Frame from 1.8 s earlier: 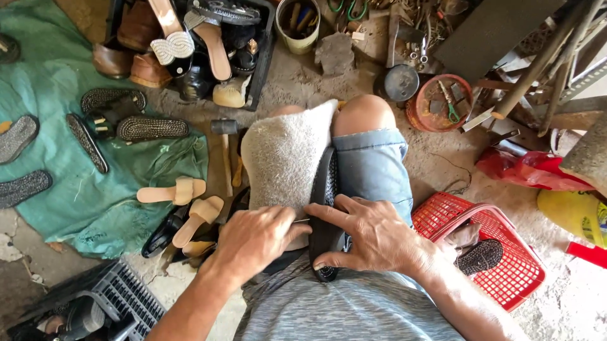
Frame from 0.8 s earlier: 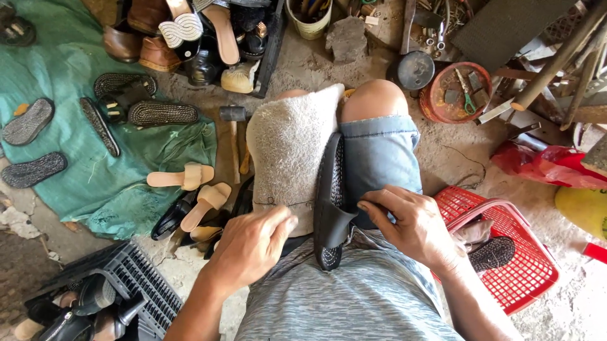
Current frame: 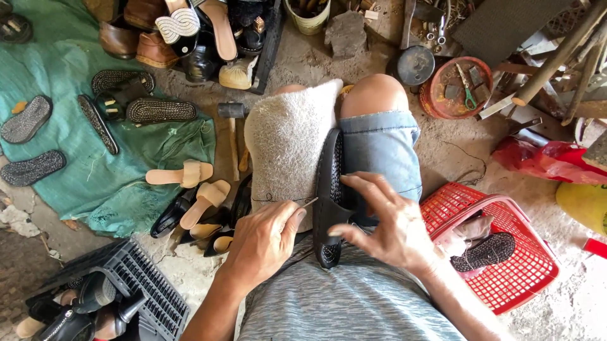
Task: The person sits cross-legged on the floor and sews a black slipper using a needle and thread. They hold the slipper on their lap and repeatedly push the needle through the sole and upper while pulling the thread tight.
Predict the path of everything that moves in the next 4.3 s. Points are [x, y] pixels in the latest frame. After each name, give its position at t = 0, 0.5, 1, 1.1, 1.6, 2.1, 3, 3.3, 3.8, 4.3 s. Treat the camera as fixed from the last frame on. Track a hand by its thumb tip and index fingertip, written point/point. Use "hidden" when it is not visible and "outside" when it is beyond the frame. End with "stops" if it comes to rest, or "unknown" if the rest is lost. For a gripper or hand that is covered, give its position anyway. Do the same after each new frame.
wooden-handled sewing awl: [305, 206] [306, 208] [306, 210] [310, 209] [237, 220] [258, 238] [294, 269] [305, 248] [321, 216] [84, 269]
black sewing thread: [277, 199] [277, 199] [277, 199] [277, 199] [277, 199] [287, 197] [278, 195] [295, 198] [365, 197] [286, 234]
left hand: [301, 213]/[294, 223] [289, 217]/[281, 227] [302, 216]/[298, 225] [306, 215]/[302, 225] [226, 232]/[240, 229] [281, 235]/[271, 223] [302, 255]/[302, 258] [292, 208]/[286, 206] [317, 207]/[319, 205] [57, 261]/[71, 277]
right hand: [333, 235]/[344, 176] [327, 232]/[340, 177] [327, 231]/[339, 178] [326, 230]/[339, 177] [325, 227]/[344, 166] [443, 168]/[453, 190] [366, 208]/[363, 194] [365, 202]/[376, 212] [398, 192]/[411, 206] [375, 203]/[369, 189]

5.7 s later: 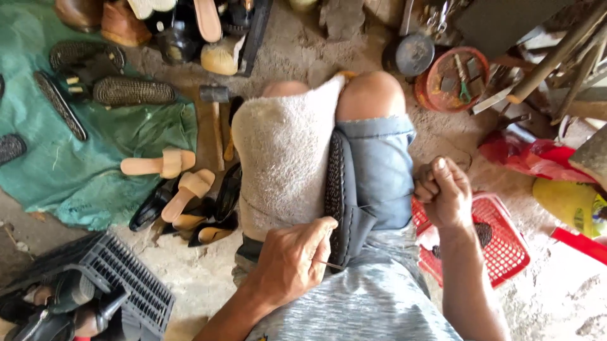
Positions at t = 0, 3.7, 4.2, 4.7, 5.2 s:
black slide slipper: [342, 199] [359, 312] [346, 225] [364, 199] [362, 201]
wooden-handled sewing awl: [328, 264] hidden hidden hidden [342, 220]
black sewing thread: [379, 204] hidden hidden [316, 193] [316, 193]
left hand: [324, 235]/[336, 226] [304, 217]/[313, 208] [295, 241]/[296, 216] [316, 240]/[331, 219] [320, 236]/[337, 220]
right hand: [437, 161]/[433, 181] outside/[354, 333] [342, 249]/[347, 237] [354, 246]/[370, 211] [358, 227]/[364, 206]

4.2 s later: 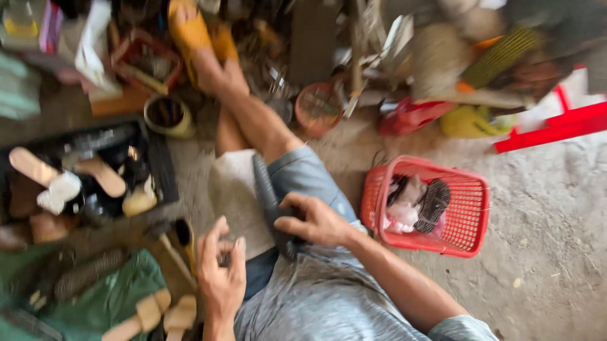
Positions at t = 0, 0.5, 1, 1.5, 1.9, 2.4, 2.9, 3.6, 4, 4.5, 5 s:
black slide slipper: [273, 207] [275, 181] [276, 184] [275, 186] [274, 187] [270, 188] [269, 189] [268, 196] [268, 194] [267, 197] [269, 199]
wooden-handled sewing awl: hidden hidden [261, 203] [263, 207] [264, 211] [262, 216] [266, 211] [254, 214] [250, 215] [253, 214] [257, 213]
black sewing thread: hidden [237, 201] [237, 201] [237, 201] [237, 201] [237, 201] [237, 201] [237, 201] [228, 189] [234, 212] [236, 214]
left hand: [238, 241]/[224, 221] [240, 223]/[241, 202] [251, 224]/[256, 204] [248, 231]/[256, 207] [246, 238]/[258, 210] [249, 240]/[259, 214] [257, 223]/[272, 209] [242, 225]/[258, 213] [242, 221]/[254, 212] [243, 219]/[257, 212] [246, 213]/[263, 212]
right hand: [277, 223]/[282, 215] [287, 215]/[286, 187] [281, 201]/[282, 188] [285, 207]/[282, 187] [284, 213]/[280, 188] [280, 216]/[275, 188] [276, 216]/[271, 184] [286, 173]/[282, 172] [304, 167]/[299, 172] [276, 197]/[270, 199] [282, 201]/[274, 202]

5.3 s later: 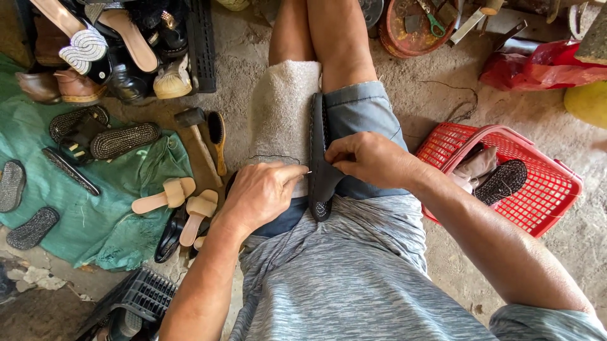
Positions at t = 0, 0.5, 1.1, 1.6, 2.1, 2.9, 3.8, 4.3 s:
black slide slipper: [321, 157] [319, 159] [317, 158] [333, 160] [317, 163] [333, 174] [326, 171] [344, 166]
wooden-handled sewing awl: [304, 172] [301, 177] [291, 181] [274, 190] [256, 200] [278, 195] [268, 191] [325, 179]
black sewing thread: [277, 156] [277, 157] [276, 160] [289, 185] [288, 153] [292, 154] [295, 168] [381, 159]
left hand: [295, 170]/[312, 171] [297, 184]/[305, 179] [299, 182]/[282, 183] [281, 215]/[242, 212] [285, 193]/[283, 193] [297, 186]/[302, 183] [273, 187]/[254, 210] [314, 168]/[314, 158]
right hand: [334, 167]/[324, 163] [338, 166]/[331, 163] [332, 165]/[325, 153] [358, 145]/[346, 140] [346, 167]/[330, 166] [350, 169]/[349, 181] [419, 148]/[414, 168] [432, 119]/[425, 136]

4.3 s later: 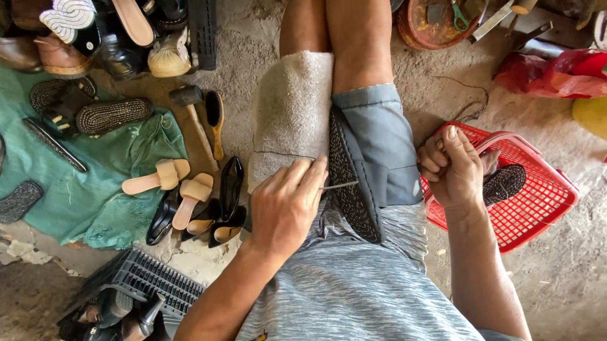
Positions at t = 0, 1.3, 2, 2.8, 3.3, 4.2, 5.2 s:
black slide slipper: [356, 175] [334, 191] [338, 170] [341, 167] [338, 177] [343, 157] [331, 150]
wooden-handled sewing awl: [334, 187] hidden [290, 229] [330, 246] [326, 226] [317, 189] [316, 181]
black sewing thread: [394, 169] [295, 178] [269, 181] [277, 186] [285, 169] stops
left hand: [324, 175]/[324, 163] [245, 196]/[232, 165] [283, 221]/[312, 197] [329, 231]/[346, 198] [268, 211]/[273, 186] [293, 214]/[309, 188] [293, 204]/[315, 180]
right hand: [450, 129]/[440, 146] [361, 205]/[355, 198] [429, 146]/[442, 158] [445, 78]/[445, 102] [340, 208]/[346, 179] [346, 213]/[354, 161] [336, 209]/[340, 156]

